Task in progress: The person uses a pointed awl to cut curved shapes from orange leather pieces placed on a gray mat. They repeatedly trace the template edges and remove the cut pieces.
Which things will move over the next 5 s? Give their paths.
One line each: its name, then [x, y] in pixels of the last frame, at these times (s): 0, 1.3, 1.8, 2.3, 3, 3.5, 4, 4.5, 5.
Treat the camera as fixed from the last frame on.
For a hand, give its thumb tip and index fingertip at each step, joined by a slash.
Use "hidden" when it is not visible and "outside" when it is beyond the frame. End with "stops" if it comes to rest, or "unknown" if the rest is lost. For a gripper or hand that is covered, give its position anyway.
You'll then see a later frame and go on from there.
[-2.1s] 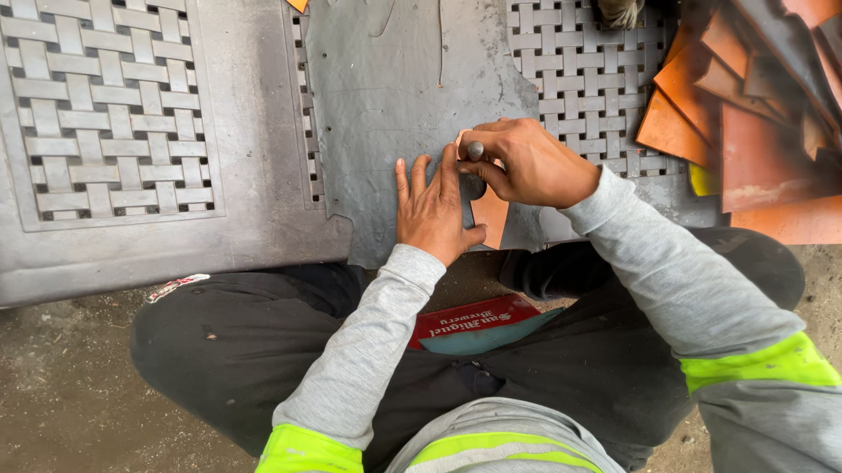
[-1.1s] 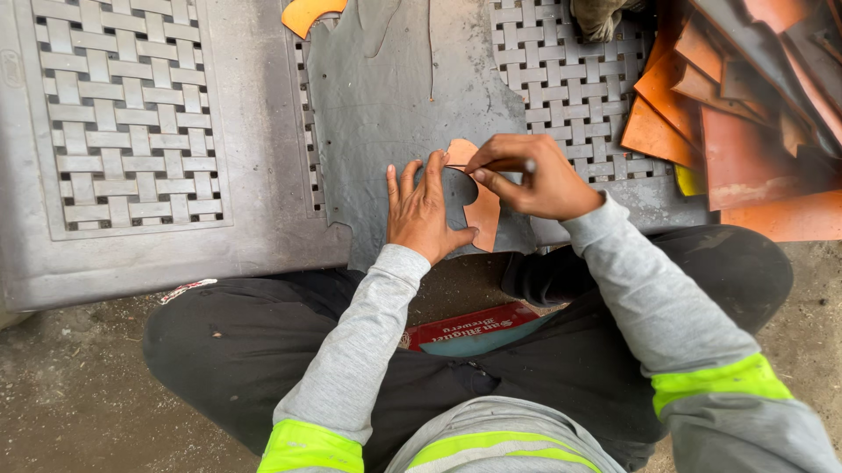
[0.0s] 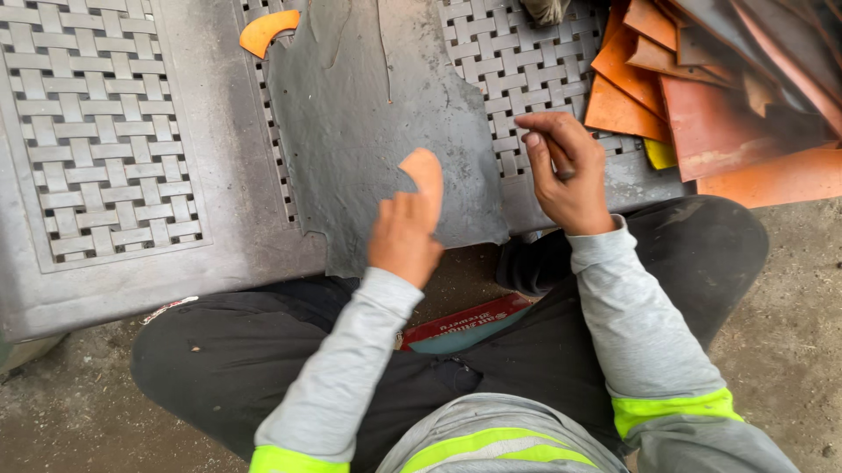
large curved orange template with a notch: [429, 187] [266, 194] [257, 196] [280, 186] [421, 186] [468, 163] [465, 161] [464, 165] [474, 152]
awl with a wooden handle: [555, 154] [515, 165] [498, 159] [496, 157] [562, 156] [508, 197] [498, 208] [490, 216] [496, 212]
left hand: [432, 246]/[421, 213] [255, 210]/[252, 187] [238, 232]/[248, 191] [251, 229]/[263, 190] [382, 183]/[387, 173] [445, 139]/[437, 109] [437, 149]/[438, 113] [419, 138]/[436, 119] [424, 155]/[440, 129]
right hand: [535, 136]/[525, 124] [499, 151]/[504, 137] [480, 148]/[493, 117] [484, 148]/[493, 122] [543, 116]/[529, 119] [493, 206]/[487, 176] [467, 220]/[487, 176] [460, 229]/[486, 178] [475, 216]/[494, 173]

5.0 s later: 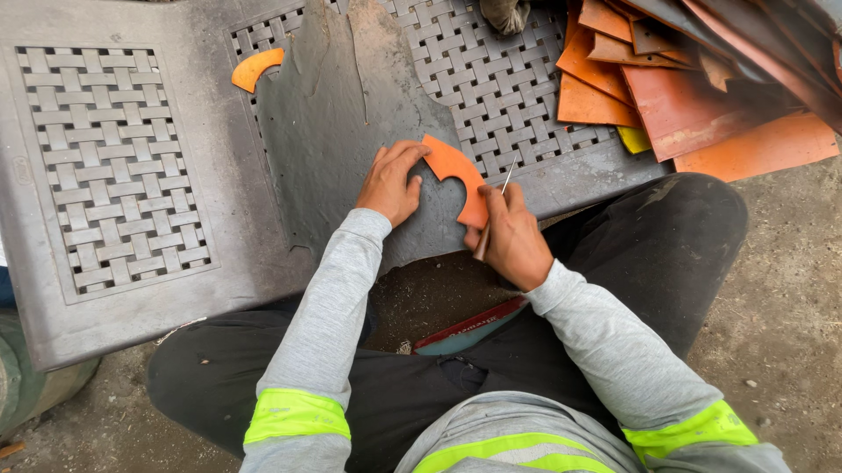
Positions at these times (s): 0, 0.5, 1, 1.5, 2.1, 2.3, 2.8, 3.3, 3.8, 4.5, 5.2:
awl with a wooden handle: [489, 223] [493, 149] [482, 225] [484, 226] [500, 220] [499, 240] [489, 236] stops
left hand: [416, 178]/[428, 152] [459, 213]/[450, 214] [412, 174]/[426, 151] [405, 180]/[427, 156] [404, 181]/[428, 157] [404, 179]/[429, 154] [405, 181]/[430, 155] stops
right hand: [469, 229]/[483, 187] [469, 138]/[468, 107] [465, 239]/[467, 202] [466, 243]/[467, 206] [488, 230]/[480, 199] [485, 250]/[480, 215] [469, 251]/[475, 216] [472, 243]/[476, 216] [481, 243]/[479, 209] [465, 242]/[476, 211] [467, 242]/[477, 213]

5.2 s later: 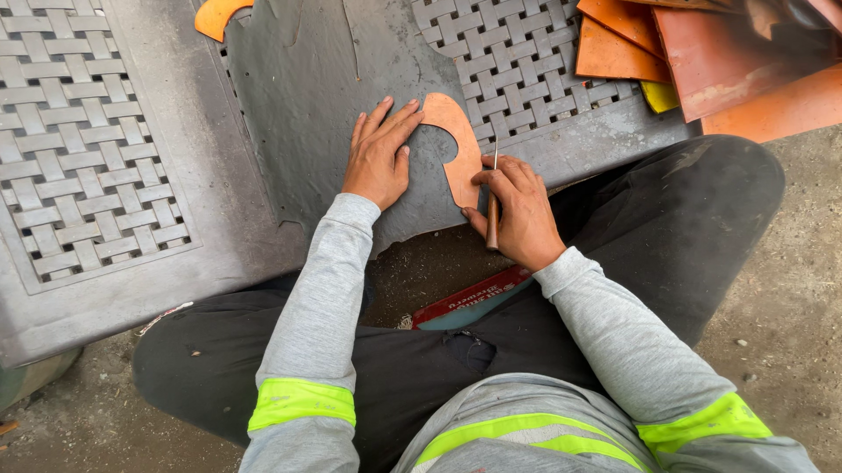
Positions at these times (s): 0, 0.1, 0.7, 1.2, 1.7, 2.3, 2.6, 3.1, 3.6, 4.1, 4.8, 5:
awl with a wooden handle: [493, 204] [493, 204] [494, 205] [492, 207] [493, 209] [491, 207] [492, 204] [524, 172] [527, 171] [518, 165] [480, 53] [477, 50]
left hand: [402, 149]/[423, 115] [402, 148]/[423, 114] [403, 149]/[422, 115] [403, 150]/[422, 116] [403, 151]/[422, 116] [449, 166]/[422, 116] [461, 185]/[424, 112] [460, 187]/[423, 112] [458, 187]/[429, 110] [458, 184]/[439, 115] [461, 184]/[433, 125] [461, 183]/[434, 127]
right hand: [467, 213]/[478, 181] [466, 212]/[478, 182] [467, 213]/[479, 186] [467, 213]/[476, 185] [468, 214]/[476, 185] [469, 211]/[476, 185] [472, 209]/[479, 180] [513, 164]/[510, 159] [523, 167]/[514, 154] [502, 152]/[498, 146] [461, 52]/[454, 62] [457, 54]/[450, 65]

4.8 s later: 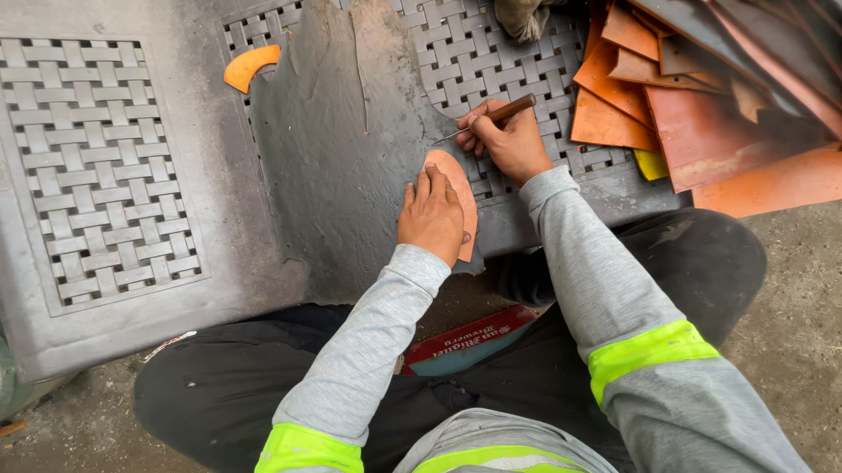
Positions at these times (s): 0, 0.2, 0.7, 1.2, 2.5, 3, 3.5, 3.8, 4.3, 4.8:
large curved orange template with a notch: [464, 200] [466, 198] [467, 200] [467, 201] [469, 204] [468, 204] [468, 203] [471, 227] [478, 230] [481, 231]
awl with a wooden handle: [489, 118] [487, 116] [493, 131] [518, 185] [507, 275] [517, 272] [506, 296] [495, 321] [449, 303] [442, 299]
left hand: [465, 235]/[442, 179] [465, 234]/[443, 181] [464, 235]/[444, 184] [463, 244]/[442, 185] [464, 240]/[444, 181] [462, 240]/[446, 184] [459, 251]/[446, 183] [463, 218]/[455, 170] [468, 192]/[459, 169] [471, 205]/[462, 167]
right hand: [472, 117]/[465, 124] [468, 118]/[461, 126] [469, 127]/[466, 139] [504, 175]/[492, 187] [496, 259]/[489, 243] [506, 255]/[488, 245] [495, 288]/[477, 284] [481, 307]/[471, 294] [437, 282]/[440, 260] [443, 287]/[441, 254]

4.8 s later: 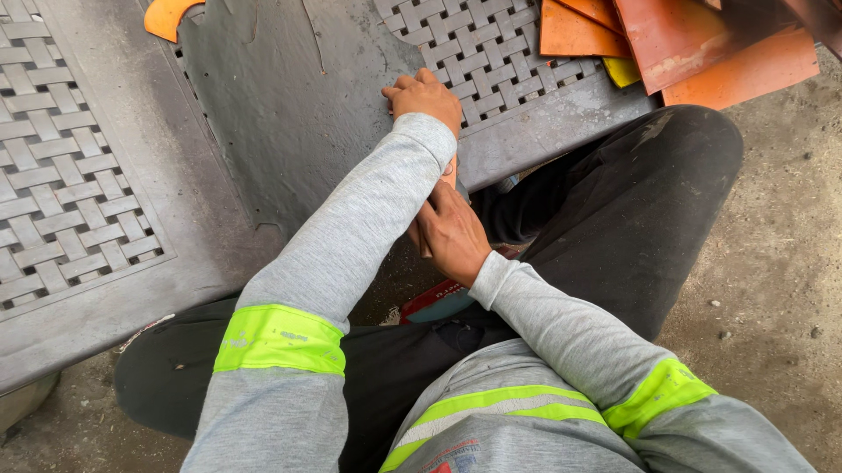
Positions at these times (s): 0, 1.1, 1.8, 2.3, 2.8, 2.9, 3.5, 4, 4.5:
large curved orange template with a notch: [451, 168] [450, 182] [405, 92] [397, 97] [421, 158] [421, 159] [421, 145] [425, 139] [426, 133]
awl with a wooden handle: [422, 236] [456, 245] [607, 98] [375, 23] [365, 34] [366, 36] outside [393, 62] [400, 63]
left hand: [438, 143]/[424, 104] [437, 136]/[422, 101] [442, 129]/[422, 108] [448, 135]/[412, 103] [454, 134]/[410, 94] [454, 135]/[410, 96] [440, 149]/[420, 102] [428, 164]/[425, 102] [432, 163]/[447, 109]
right hand: [421, 226]/[414, 190] [441, 232]/[441, 226] [575, 105]/[565, 95] [359, 40]/[373, 50] [354, 52]/[367, 57] [356, 56]/[370, 56] outside [381, 79]/[395, 84] [387, 80]/[401, 90]

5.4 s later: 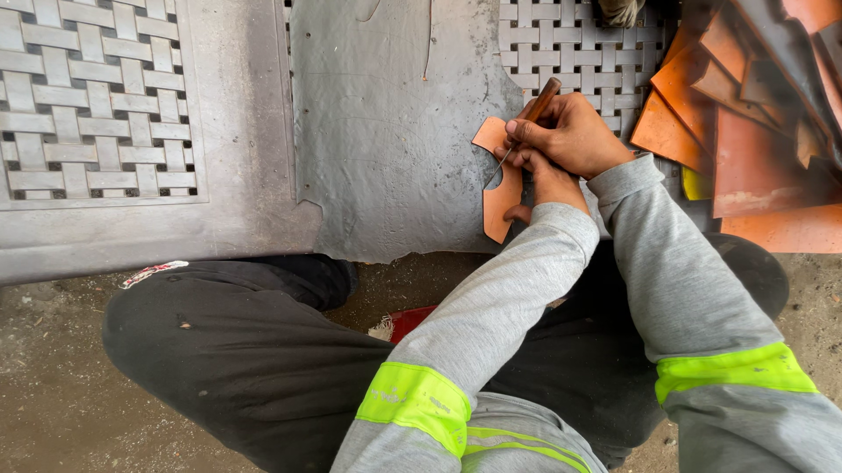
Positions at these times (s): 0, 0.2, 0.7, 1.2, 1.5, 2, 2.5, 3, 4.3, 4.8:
large curved orange template with a notch: [509, 183] [509, 181] [510, 183] [509, 185] [514, 188] [511, 185] [437, 207] [258, 179] [271, 160] [282, 160]
awl with a wooden handle: [530, 117] [528, 112] [482, 116] [512, 115] [654, 130] [641, 178] [665, 206] [639, 195] [571, 185] [567, 189]
left hand: [499, 214]/[531, 157] [499, 224]/[532, 170] [499, 227]/[532, 174] [499, 213]/[530, 159] [503, 215]/[530, 170] [515, 254]/[504, 228] [424, 256]/[406, 233] [250, 205]/[276, 156] [295, 167]/[293, 169] [307, 171]/[306, 182]
right hand: [509, 128]/[512, 138] [506, 128]/[512, 138] [479, 141]/[489, 130] [493, 131]/[488, 117] [614, 128]/[614, 120] [625, 170]/[622, 169] [647, 190]/[642, 184] [626, 171]/[624, 164] [547, 177]/[549, 160] [544, 182]/[549, 176]

